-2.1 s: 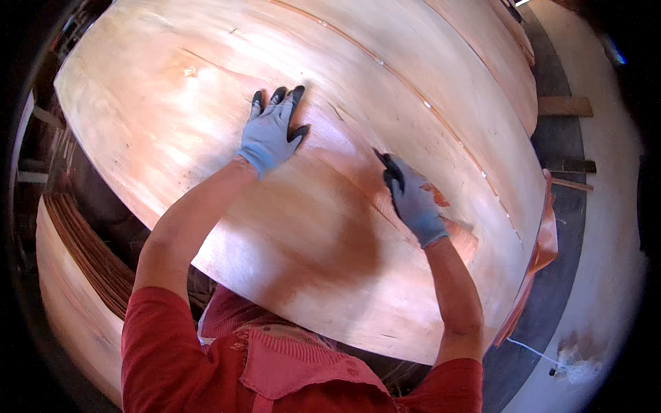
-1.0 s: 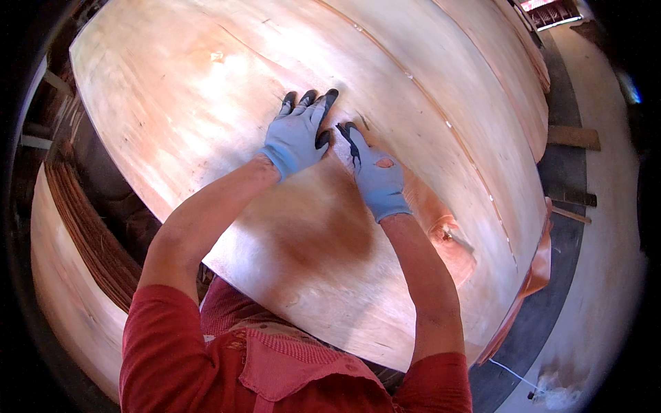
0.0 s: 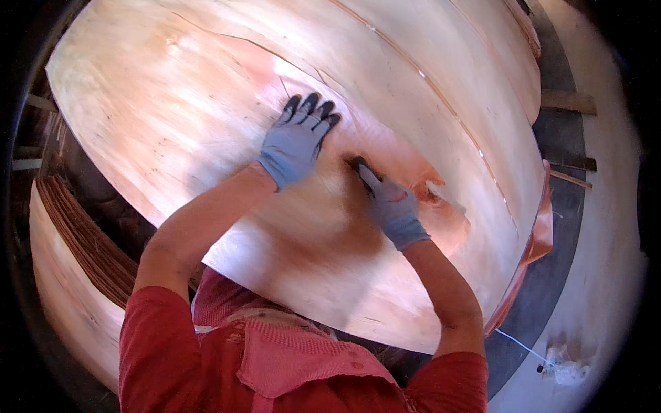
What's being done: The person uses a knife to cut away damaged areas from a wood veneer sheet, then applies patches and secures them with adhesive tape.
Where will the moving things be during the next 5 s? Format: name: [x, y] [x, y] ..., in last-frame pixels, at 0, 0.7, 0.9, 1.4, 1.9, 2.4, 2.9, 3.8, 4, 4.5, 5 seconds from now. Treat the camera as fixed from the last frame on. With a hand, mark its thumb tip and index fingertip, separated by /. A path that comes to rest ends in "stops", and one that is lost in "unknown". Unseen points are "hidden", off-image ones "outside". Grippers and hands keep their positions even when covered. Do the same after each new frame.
black utility knife: [358, 166] [434, 168] [361, 74] [357, 67] [384, 109] [368, 83] [341, 79] [296, 73] [337, 86] [393, 122] [382, 137]
right hand: [376, 189]/[360, 167] [437, 175]/[430, 152] [367, 89]/[364, 77] [359, 77]/[353, 65] [380, 125]/[383, 119] [365, 96]/[363, 87] [342, 91]/[346, 86] [332, 81]/[306, 72] [369, 98]/[344, 87] [420, 147]/[404, 122] [396, 161]/[391, 135]

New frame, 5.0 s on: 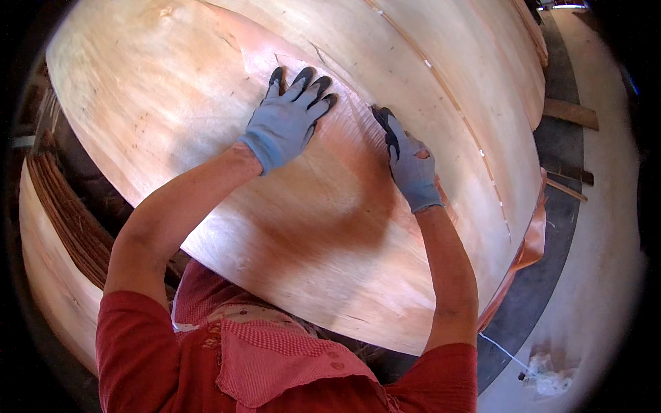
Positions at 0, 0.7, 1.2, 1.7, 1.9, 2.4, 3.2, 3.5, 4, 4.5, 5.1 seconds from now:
black utility knife: [380, 118] [406, 224] [423, 159] [405, 152] [396, 148] [387, 136] [367, 127] stops
pinkish wood veneer strip: [356, 129] [356, 129] [356, 129] [269, 231] [249, 221] [249, 221] [162, 170] [166, 200] [150, 225] [158, 237] [125, 202]
long white paper tape strip: hidden hidden hidden hidden hidden hidden [166, 320] [166, 320] [166, 320] [166, 320] [155, 312]
left hand: [318, 120]/[333, 96] [314, 119]/[333, 95] [308, 119]/[330, 95] [309, 117]/[333, 93] [312, 118]/[333, 94] [312, 117]/[334, 84] [84, 162]/[74, 142] [129, 276]/[124, 264] [130, 293]/[123, 288] [152, 302]/[148, 275] [144, 306]/[155, 293]
right hand: [394, 146]/[390, 118] [405, 238]/[406, 215] [418, 164]/[430, 158] [349, 246]/[346, 234] [383, 126]/[379, 149] [376, 125]/[379, 132] [387, 153]/[392, 144] [403, 148]/[400, 143] [411, 146]/[408, 141] stops

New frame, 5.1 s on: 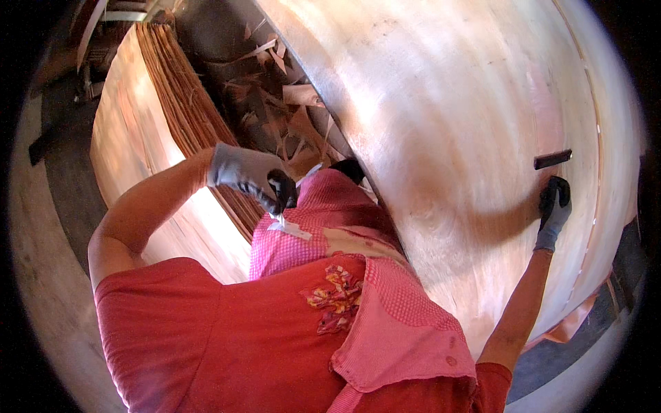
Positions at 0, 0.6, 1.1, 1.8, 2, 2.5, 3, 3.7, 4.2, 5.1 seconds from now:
black utility knife: [553, 159] [553, 159] [553, 159] [553, 159] [553, 159] [533, 163] [563, 158] stops
long white paper tape strip: [289, 227] [523, 231] [502, 208] [477, 207] [484, 211] [450, 137] [457, 101] [443, 70] [479, 95] [482, 96]
left hand: [275, 216]/[290, 205] [510, 215]/[502, 210] [543, 212]/[536, 209] [535, 213]/[525, 213] [520, 215]/[509, 218] [492, 98]/[492, 102] [510, 57]/[512, 65] [491, 33]/[489, 39] [541, 78]/[534, 82] [542, 76]/[536, 85]
right hand: [554, 186]/[553, 180] [554, 232]/[564, 221] [526, 238]/[542, 233] [524, 227]/[537, 209] [523, 232]/[528, 211] [551, 162]/[564, 146] [521, 97]/[526, 75] [518, 89]/[520, 65] [537, 109]/[546, 96] [532, 109]/[544, 90]

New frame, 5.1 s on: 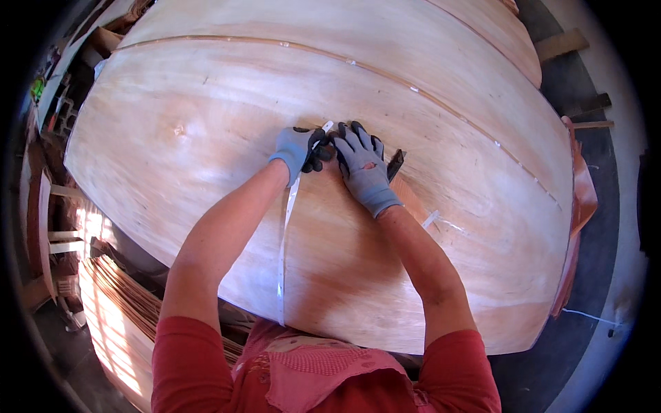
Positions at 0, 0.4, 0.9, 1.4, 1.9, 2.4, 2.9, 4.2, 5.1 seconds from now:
long white paper tape strip: [290, 206] [290, 215] [294, 224] [258, 250] [313, 253] [319, 234] [344, 237] [375, 265] [375, 269]
left hand: [324, 130]/[327, 142] [322, 132]/[326, 140] [316, 143]/[320, 132] [286, 181]/[293, 182] [341, 209]/[345, 212] [372, 184]/[370, 189] [397, 186]/[390, 202] [436, 226]/[429, 236] [429, 238]/[423, 245]
right hand: [343, 160]/[335, 137] [338, 156]/[332, 124] [335, 158]/[328, 133] [339, 155]/[324, 138] [365, 221]/[358, 196] [396, 210]/[405, 181] [402, 209]/[399, 186] [447, 245]/[456, 221] [447, 247]/[432, 230]

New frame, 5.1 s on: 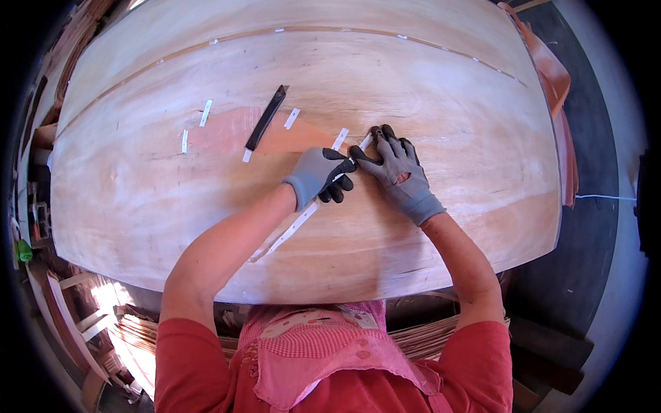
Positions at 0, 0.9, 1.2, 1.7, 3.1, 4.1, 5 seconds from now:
long white paper tape strip: [305, 217] [297, 208] [291, 214] [291, 216] [326, 189] [336, 182] [345, 163]
left hand: [351, 162]/[351, 172] [340, 144]/[345, 155] [336, 140]/[344, 148] [342, 155]/[347, 159] [345, 157]/[347, 163] [346, 162]/[351, 164] [342, 167]/[343, 175]
right hand: [383, 164]/[355, 152] [382, 167]/[381, 146] [380, 169]/[379, 146] [391, 169]/[393, 136] [374, 147]/[386, 117] [375, 146]/[392, 114] [376, 139]/[378, 104]

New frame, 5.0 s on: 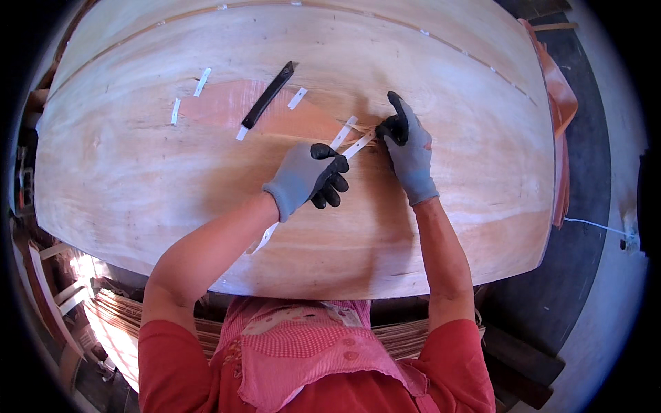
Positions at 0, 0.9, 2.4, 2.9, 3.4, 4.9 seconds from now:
long white paper tape strip: [349, 154] [353, 158] [281, 204] [310, 159] [191, 192] [346, 167]
left hand: [346, 158]/[345, 167] [344, 163]/[347, 166] [291, 134]/[311, 123] [303, 160]/[322, 145] [165, 141]/[185, 110] [350, 169]/[353, 153]
right hand: [384, 133]/[393, 96] [372, 146]/[370, 126] [379, 171]/[384, 145] [378, 175]/[379, 147] [372, 165]/[380, 137] [397, 111]/[403, 107]

